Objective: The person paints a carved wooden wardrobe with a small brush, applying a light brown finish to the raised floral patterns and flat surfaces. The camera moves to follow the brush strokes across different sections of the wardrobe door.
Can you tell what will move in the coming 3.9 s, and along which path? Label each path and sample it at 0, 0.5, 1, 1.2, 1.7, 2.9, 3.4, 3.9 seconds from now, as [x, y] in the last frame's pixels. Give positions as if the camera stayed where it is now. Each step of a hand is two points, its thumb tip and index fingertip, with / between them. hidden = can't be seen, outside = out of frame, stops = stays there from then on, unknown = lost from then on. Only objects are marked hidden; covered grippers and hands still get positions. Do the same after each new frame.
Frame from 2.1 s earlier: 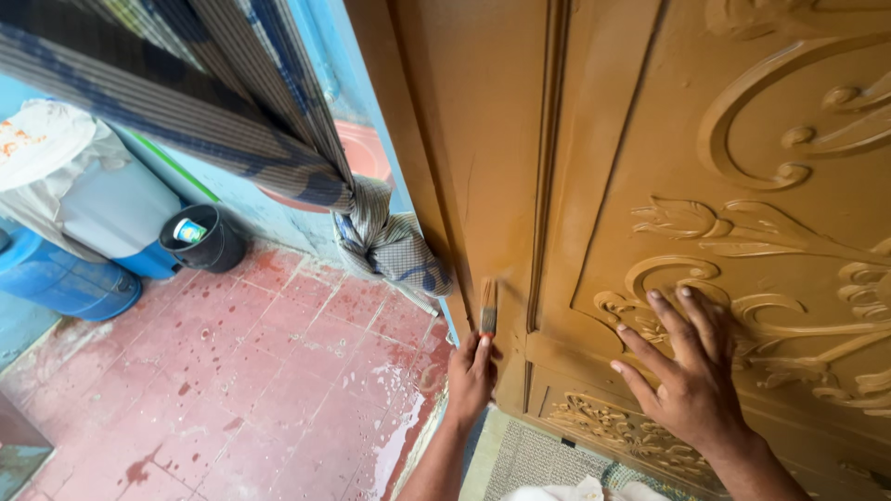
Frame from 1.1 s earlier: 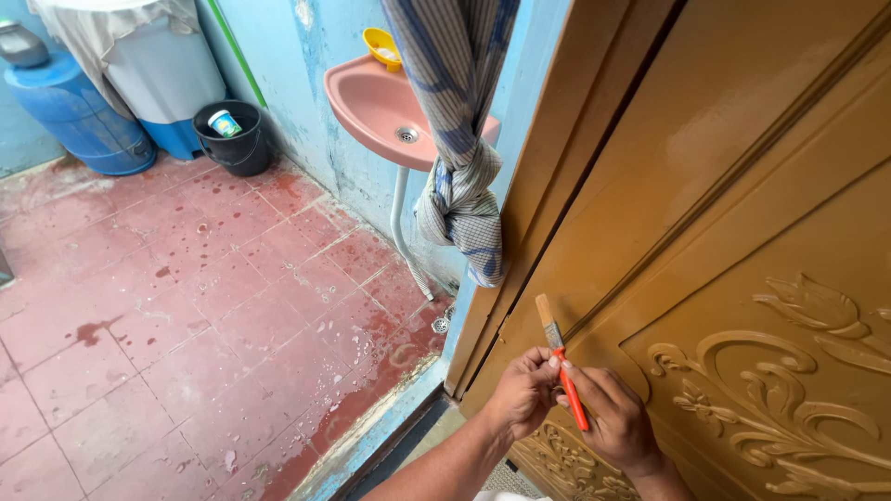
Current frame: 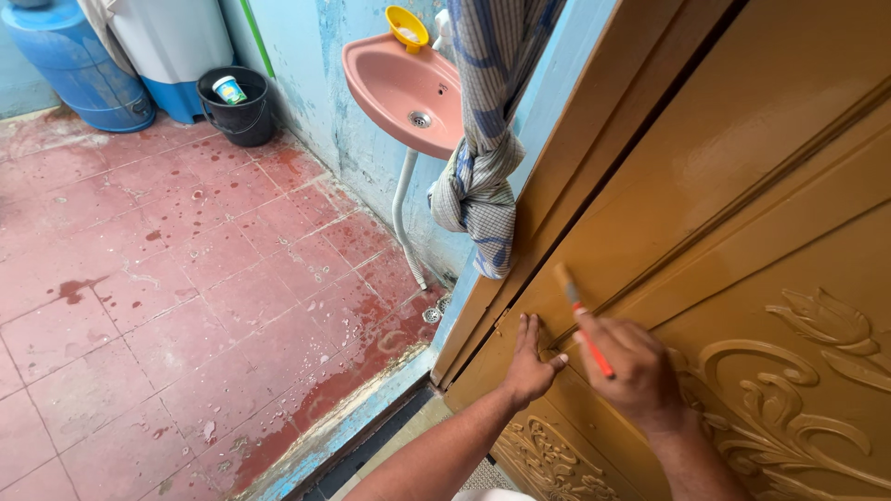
small paintbrush with red-orange handle: [582, 321] [640, 300] [656, 268] [681, 241] [766, 169] outside outside hidden
left hand: [567, 360]/[533, 313] [578, 332]/[533, 277] [601, 305]/[547, 239] [614, 308]/[553, 233] [616, 300]/[559, 223] [602, 293]/[551, 224] [606, 291]/[550, 228] [633, 268]/[593, 202]
right hand: [578, 341]/[579, 315] [639, 331]/[642, 295] [650, 300]/[662, 258] [665, 262]/[679, 220] [744, 199]/[767, 150] outside outside unknown

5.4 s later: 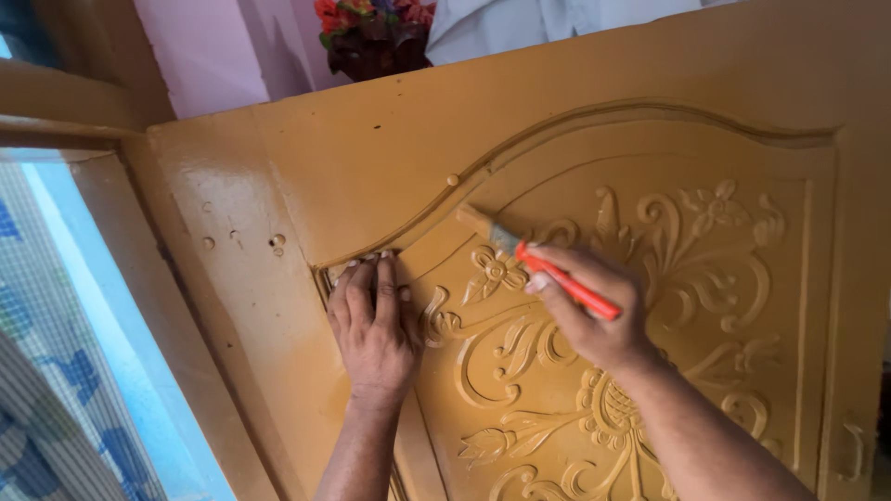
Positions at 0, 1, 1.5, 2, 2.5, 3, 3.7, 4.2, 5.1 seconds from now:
small paintbrush with red-orange handle: [533, 260] [572, 290] [562, 296] [605, 318] [554, 311] [529, 343] [513, 366] [502, 361] [516, 360]
left hand: [400, 289]/[385, 253] [366, 301]/[356, 264] [365, 298]/[356, 262] [369, 298]/[359, 262] [367, 297]/[358, 261] [370, 308]/[358, 266] [365, 306]/[352, 267] [366, 315]/[353, 267] [370, 299]/[353, 264]
right hand: [555, 277]/[548, 252] [571, 291]/[563, 280] [564, 299]/[564, 292] [596, 310]/[595, 302] [557, 321]/[552, 306] [523, 335]/[518, 326] [501, 358]/[499, 349] [501, 356]/[503, 347] [507, 356]/[506, 335]

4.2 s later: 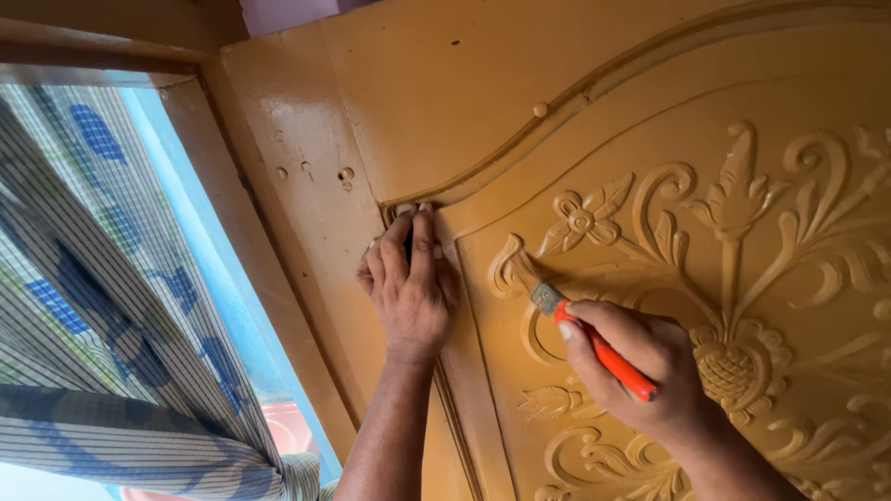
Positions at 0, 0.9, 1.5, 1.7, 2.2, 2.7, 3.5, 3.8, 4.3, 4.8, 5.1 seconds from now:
small paintbrush with red-orange handle: [578, 324] [595, 325] [598, 325] [617, 339] [617, 351] [659, 356] [695, 376] [697, 392] [677, 395] [713, 381] [732, 382]
left hand: [433, 257]/[422, 206] [438, 241]/[422, 202] [437, 242]/[420, 206] [439, 241]/[417, 203] [438, 242]/[418, 204] [439, 245]/[424, 208] [447, 245]/[427, 203] stops
right hand: [577, 318]/[581, 309] [584, 319]/[586, 297] [578, 340]/[583, 313] [602, 344]/[609, 318] [615, 367]/[619, 335] [648, 369]/[655, 347] [683, 384]/[691, 356] [678, 393]/[684, 366] [674, 403]/[676, 373] [710, 401]/[717, 371] [722, 391]/[730, 365]

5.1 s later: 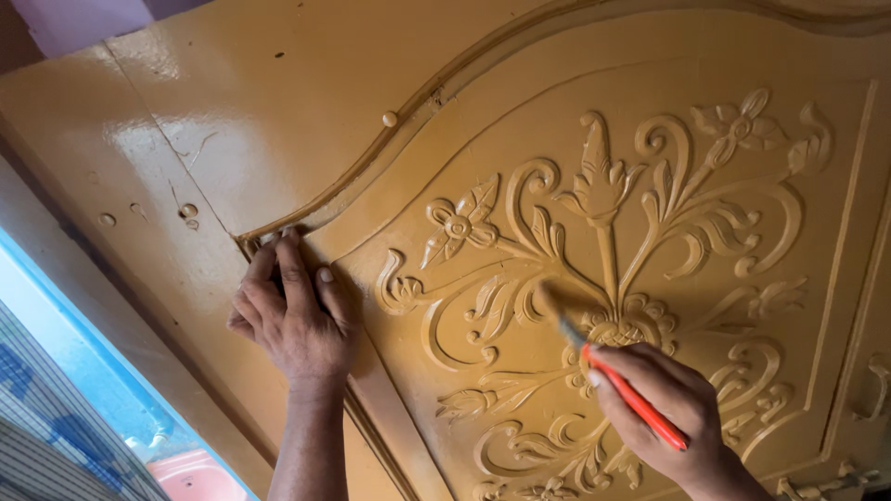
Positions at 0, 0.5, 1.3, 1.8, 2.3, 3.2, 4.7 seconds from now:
small paintbrush with red-orange handle: [601, 365] [611, 367] [652, 346] [671, 357] [689, 357] [719, 309] [747, 245]
right hand: [596, 374]/[598, 349] [609, 381]/[605, 353] [651, 362]/[655, 335] [659, 364]/[660, 340] [679, 352]/[680, 331] [703, 318]/[705, 298] [732, 248]/[736, 222]

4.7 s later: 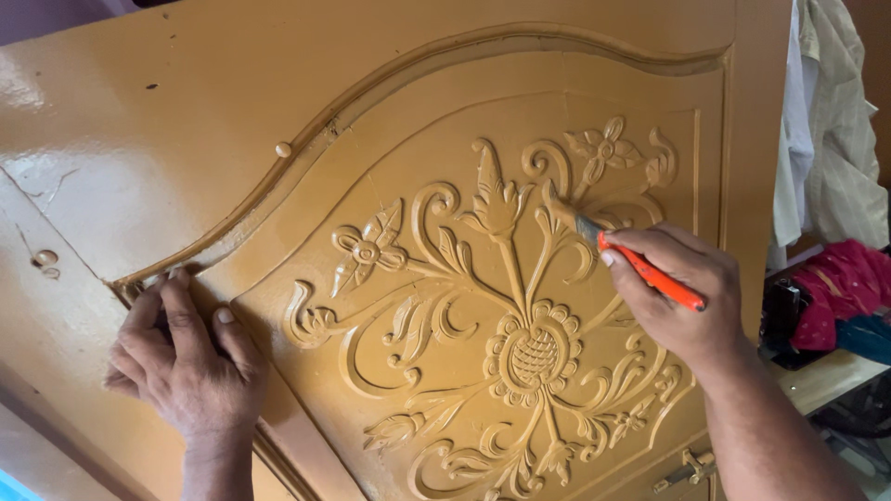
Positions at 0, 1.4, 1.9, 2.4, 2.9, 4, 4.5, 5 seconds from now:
small paintbrush with red-orange handle: [617, 249] [613, 231] [636, 228] [654, 223] [647, 212] [605, 220] [586, 231] [591, 223]
left hand: [223, 317]/[176, 280] [443, 226]/[412, 176] [424, 252]/[394, 219] [412, 235]/[380, 208] [416, 223]/[381, 204] stops
right hand: [606, 252]/[606, 230] [603, 242]/[605, 223] [626, 242]/[630, 220] [639, 225]/[640, 213] [636, 199]/[634, 196] [600, 223]/[603, 202] [581, 240]/[583, 218] [598, 248]/[569, 218]

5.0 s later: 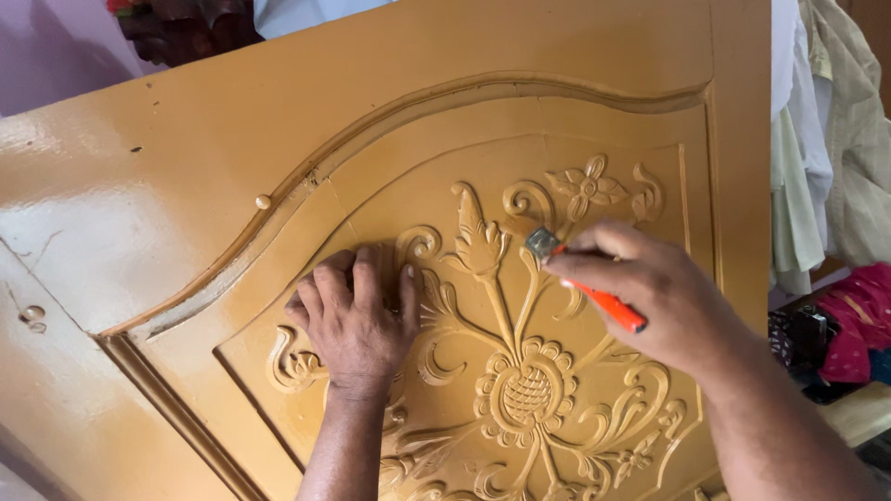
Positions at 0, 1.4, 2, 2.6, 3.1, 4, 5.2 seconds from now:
small paintbrush with red-orange handle: [571, 269] [541, 241] [571, 204] [542, 233] [540, 216] [506, 279] [504, 418]
left hand: [403, 268]/[367, 248] [404, 267]/[368, 248] [404, 268]/[370, 249] [404, 268]/[370, 247] [406, 270]/[371, 247] [391, 306]/[362, 263] [383, 369]/[347, 330]
right hand: [580, 293]/[547, 265] [556, 262]/[512, 243] [563, 214]/[557, 197] [535, 232]/[526, 224] [533, 228]/[521, 207] [497, 287]/[492, 271] [492, 412]/[487, 393]

